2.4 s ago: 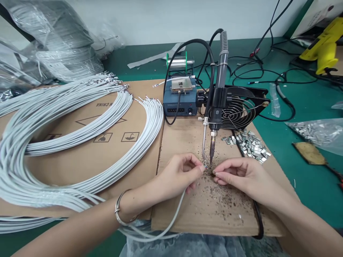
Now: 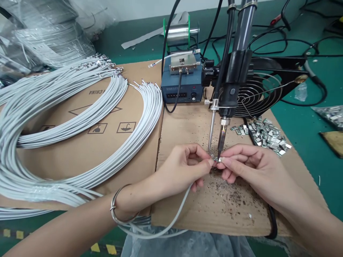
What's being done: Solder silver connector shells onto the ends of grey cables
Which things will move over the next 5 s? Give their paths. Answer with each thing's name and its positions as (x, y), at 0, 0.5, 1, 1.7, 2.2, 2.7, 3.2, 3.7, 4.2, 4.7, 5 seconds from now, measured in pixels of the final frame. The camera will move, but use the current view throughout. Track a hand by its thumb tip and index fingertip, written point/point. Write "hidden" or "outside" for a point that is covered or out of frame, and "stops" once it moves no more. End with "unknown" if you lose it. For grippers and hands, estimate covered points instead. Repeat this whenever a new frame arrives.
left hand: (218, 162)/(210, 166) (216, 162)/(210, 166) (219, 162)/(211, 166) (217, 162)/(209, 166) (218, 162)/(210, 166) (219, 162)/(211, 168) (221, 167)/(211, 170) (224, 164)/(211, 168) (223, 164)/(211, 167) (224, 168)/(211, 168) (224, 168)/(212, 168)

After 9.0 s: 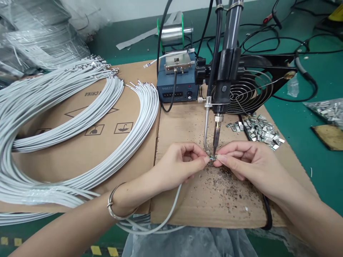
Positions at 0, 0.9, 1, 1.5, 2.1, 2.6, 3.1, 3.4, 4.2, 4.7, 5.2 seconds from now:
grey cable: (174, 206) (178, 211) (177, 215) (176, 222) (176, 224) (176, 223) (177, 217) (177, 216) (174, 206) stops
silver connector shell: (214, 158) (215, 167) (219, 172) (220, 176) (220, 179) (223, 178) (220, 173) (220, 173) (215, 161) stops
left hand: (218, 161)/(206, 164) (216, 169)/(209, 174) (217, 173)/(211, 179) (218, 181)/(215, 187) (218, 181)/(216, 188) (217, 183)/(215, 189) (219, 176)/(214, 182) (222, 179)/(214, 182) (214, 162)/(208, 168) stops
right hand: (216, 157)/(215, 158) (217, 168)/(217, 170) (222, 169)/(221, 172) (226, 177)/(224, 182) (225, 178)/(223, 183) (227, 178)/(228, 184) (221, 173)/(221, 175) (221, 174)/(222, 175) (215, 162)/(216, 161) (216, 160)/(216, 159) (216, 157)/(216, 159)

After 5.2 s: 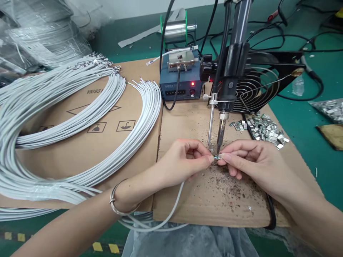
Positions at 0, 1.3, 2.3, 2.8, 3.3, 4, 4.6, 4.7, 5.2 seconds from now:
grey cable: (176, 204) (177, 206) (180, 213) hidden hidden (134, 239) (134, 236) stops
silver connector shell: (220, 157) (218, 159) (224, 171) (241, 232) (191, 200) (144, 170) stops
yellow-brown cleaning sponge: (333, 136) (333, 136) (333, 136) (333, 136) outside (232, 151) (225, 157) (226, 157) (269, 151)
left hand: (217, 159)/(211, 164) (217, 160)/(212, 166) (219, 174)/(211, 179) (245, 233)/(218, 232) unknown
right hand: (219, 156)/(220, 157) (217, 160)/(220, 159) (246, 169)/(245, 176) unknown

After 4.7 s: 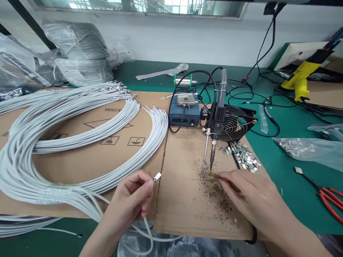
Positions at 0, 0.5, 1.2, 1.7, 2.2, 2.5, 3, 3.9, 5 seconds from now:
grey cable: (148, 230) (150, 228) (175, 245) (179, 218) (179, 207) stops
silver connector shell: (158, 176) (158, 176) (225, 204) (217, 185) (211, 173) stops
yellow-brown cleaning sponge: (218, 176) (249, 172) (298, 165) stops
left hand: (156, 179)/(148, 190) (156, 180)/(148, 192) (220, 207)/(217, 215) (213, 184)/(211, 190) (210, 173)/(206, 178) (212, 174)/(206, 176) (214, 176)/(206, 176) (211, 175)/(206, 177) (215, 175)/(207, 177)

